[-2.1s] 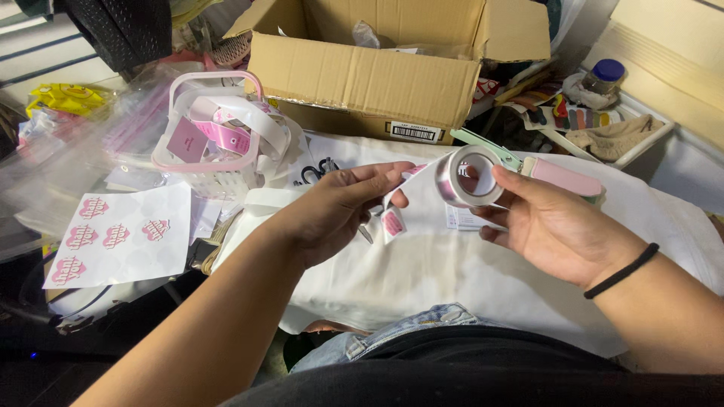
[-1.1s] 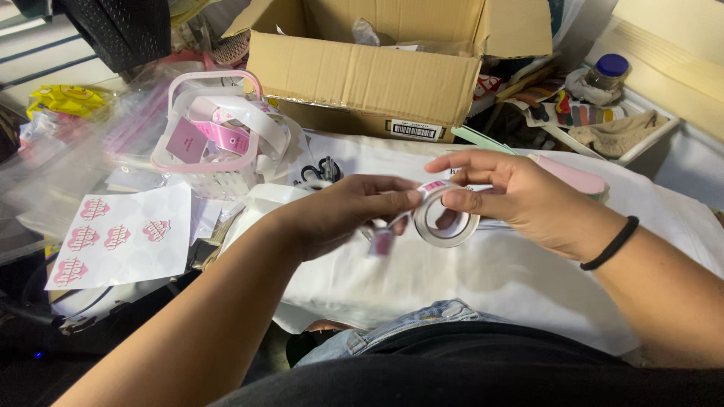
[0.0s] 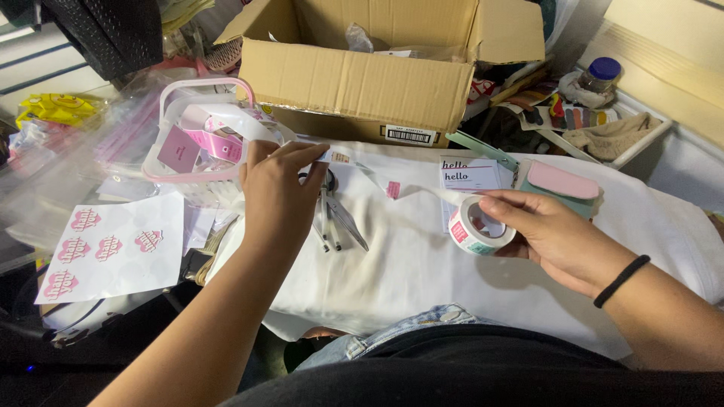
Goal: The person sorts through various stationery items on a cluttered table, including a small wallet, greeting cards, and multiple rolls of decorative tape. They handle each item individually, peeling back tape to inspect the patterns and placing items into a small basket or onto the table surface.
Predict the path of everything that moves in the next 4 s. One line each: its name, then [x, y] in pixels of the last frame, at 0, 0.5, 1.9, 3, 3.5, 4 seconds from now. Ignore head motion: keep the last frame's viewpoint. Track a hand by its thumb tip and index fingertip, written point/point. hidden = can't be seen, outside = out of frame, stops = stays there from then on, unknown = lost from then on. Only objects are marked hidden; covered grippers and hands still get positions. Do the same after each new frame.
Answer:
roll of multicolored stickers: [481, 224] [477, 195] [503, 219] [460, 237] [465, 237] [454, 214]
left hand: [323, 166]/[325, 151] [363, 209]/[373, 184] [383, 164]/[387, 183] [447, 207]/[448, 186] [444, 225]/[440, 216] [419, 213]/[433, 224]
right hand: [491, 202]/[470, 206] [486, 200]/[478, 177] [525, 210]/[502, 205] [469, 253]/[456, 234] [478, 246]/[465, 221] [481, 209]/[459, 194]

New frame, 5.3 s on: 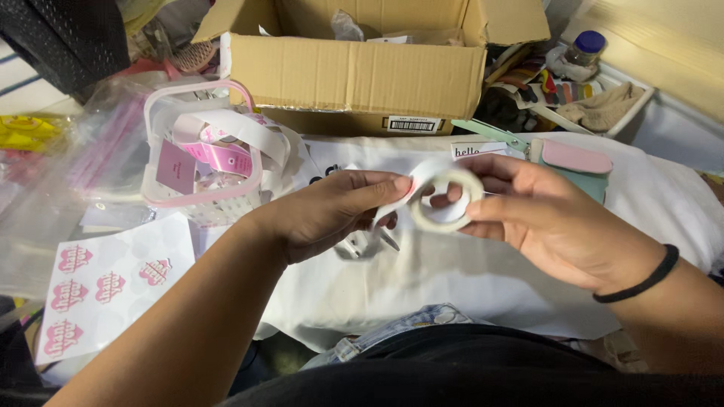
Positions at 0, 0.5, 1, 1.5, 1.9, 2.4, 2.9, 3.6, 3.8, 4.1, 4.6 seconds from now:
roll of multicolored stickers: [443, 197] [489, 206] [485, 192] [434, 223] [442, 181] [447, 178] [428, 191] [448, 216] [447, 206] [453, 198] [455, 200]
white backing paper strip: hidden hidden hidden hidden hidden hidden hidden [417, 242] [424, 242] [421, 214] [415, 165]
left hand: [402, 184]/[422, 205] [457, 188]/[470, 205] [457, 205]/[475, 208] [413, 211]/[418, 210] [392, 192]/[405, 175] [408, 188]/[429, 191] [398, 197]/[410, 197] [421, 209]/[420, 203] [418, 199]/[411, 191] [428, 186]/[423, 180] [443, 170]/[437, 160]
right hand: [477, 204]/[451, 172] [499, 202]/[468, 183] [505, 173]/[469, 173] [441, 229]/[420, 186] [477, 166]/[441, 163] [464, 190]/[440, 159] [413, 214]/[417, 182] [433, 187]/[430, 196] [444, 178]/[436, 187] [452, 166]/[437, 171] [466, 163]/[445, 170]

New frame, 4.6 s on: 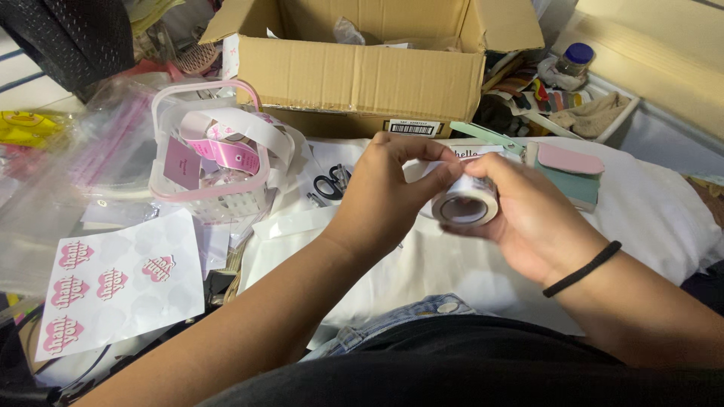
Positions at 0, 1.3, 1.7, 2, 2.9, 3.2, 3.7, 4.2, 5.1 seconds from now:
roll of multicolored stickers: [465, 201] [466, 228] [481, 233] [505, 238] [579, 258] [569, 239] [560, 220] [554, 204] [563, 211]
white backing paper strip: [416, 172] [390, 147] stops
left hand: [457, 171]/[450, 162] [449, 219]/[449, 166] [485, 230]/[481, 188] [515, 224]/[513, 207] [615, 257]/[580, 260] [583, 267]/[572, 268] [541, 261]/[532, 255] [490, 258]/[486, 251] [232, 175]/[239, 168]
right hand: [475, 166]/[455, 173] [471, 187]/[455, 191] [489, 196]/[470, 202] [527, 207]/[500, 210] [632, 250]/[600, 234] [615, 231]/[593, 219] [615, 224]/[593, 201] [575, 215]/[564, 188] [346, 231]/[334, 203]

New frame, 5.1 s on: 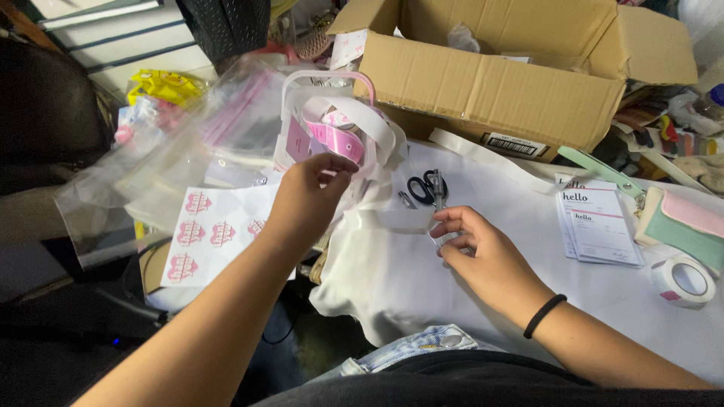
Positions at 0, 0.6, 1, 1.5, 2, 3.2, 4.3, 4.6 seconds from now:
roll of pink bow stickers: [339, 119] [345, 115] [348, 113] [358, 106] [457, 201] [602, 276] [567, 247] [536, 238]
left hand: [347, 176]/[353, 170] [332, 92]/[334, 92] [348, 111]/[343, 107] [361, 130]/[366, 111] [438, 232]/[447, 213] [575, 237]/[584, 222] [536, 164]/[546, 145] [494, 177]/[501, 164]
right hand: [442, 254]/[434, 222] [448, 224]/[440, 202] [452, 216]/[443, 195] [433, 197]/[432, 172] [483, 212]/[468, 208] [626, 265]/[598, 270] [620, 219]/[571, 247] [576, 222]/[557, 242]

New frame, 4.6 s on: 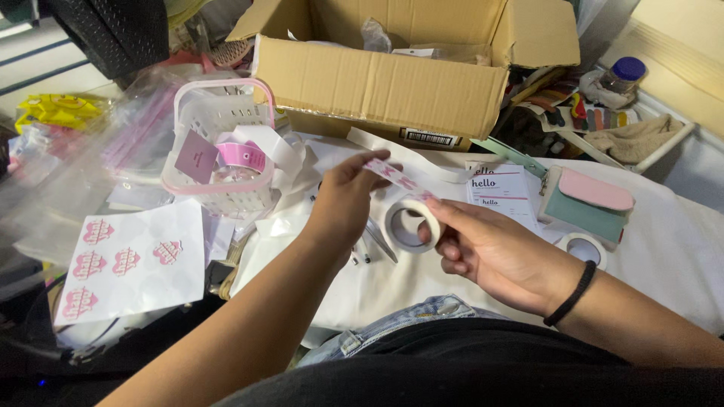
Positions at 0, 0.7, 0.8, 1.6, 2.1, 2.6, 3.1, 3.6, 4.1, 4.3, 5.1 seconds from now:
roll of pink bow stickers: [409, 225] [394, 193] [385, 196] [384, 201] [379, 239] [380, 215] [379, 209] [381, 214] [379, 221] [383, 218] [376, 247]
left hand: [375, 169]/[387, 154] [373, 187]/[385, 162] [365, 188]/[381, 166] [373, 205]/[386, 192] [370, 230]/[382, 220] [366, 210]/[369, 205] [371, 206]/[371, 186] [367, 215]/[378, 189] [365, 225]/[375, 202] [368, 222]/[372, 199] [363, 244]/[374, 223]
right hand: [439, 205]/[428, 226] [406, 196]/[392, 191] [401, 202]/[398, 188] [400, 217]/[398, 207] [384, 230]/[391, 227] [382, 222]/[387, 210] [391, 221]/[386, 214] [383, 226]/[392, 202] [373, 243]/[384, 225] [383, 245]/[393, 232] [385, 232]/[370, 252]

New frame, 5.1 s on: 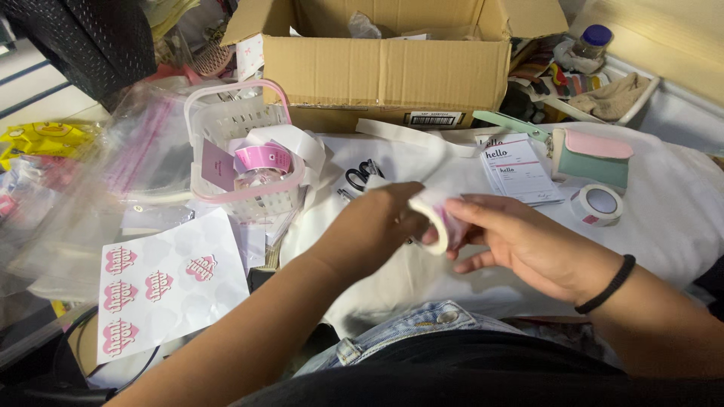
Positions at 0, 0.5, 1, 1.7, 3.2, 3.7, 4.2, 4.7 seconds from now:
roll of pink bow stickers: [439, 223] [466, 231] [454, 234] [466, 226] [510, 213] [514, 191] [542, 191] [577, 157]
curled white backing paper strip: hidden [435, 184] [404, 195] [395, 152] [409, 191] [397, 167] stops
left hand: [422, 223]/[427, 201] [433, 217]/[428, 197] [433, 204]/[429, 201] [443, 191]/[435, 186] [393, 121]/[369, 123] [458, 139]/[457, 136] [539, 187]/[532, 197] [587, 154]/[576, 161]
right hand: [454, 204]/[433, 229] [453, 220]/[454, 221] [453, 203]/[441, 210] [463, 189]/[449, 199] [538, 181]/[510, 189] [539, 180]/[536, 168] [552, 203]/[554, 177] [606, 242]/[612, 171]

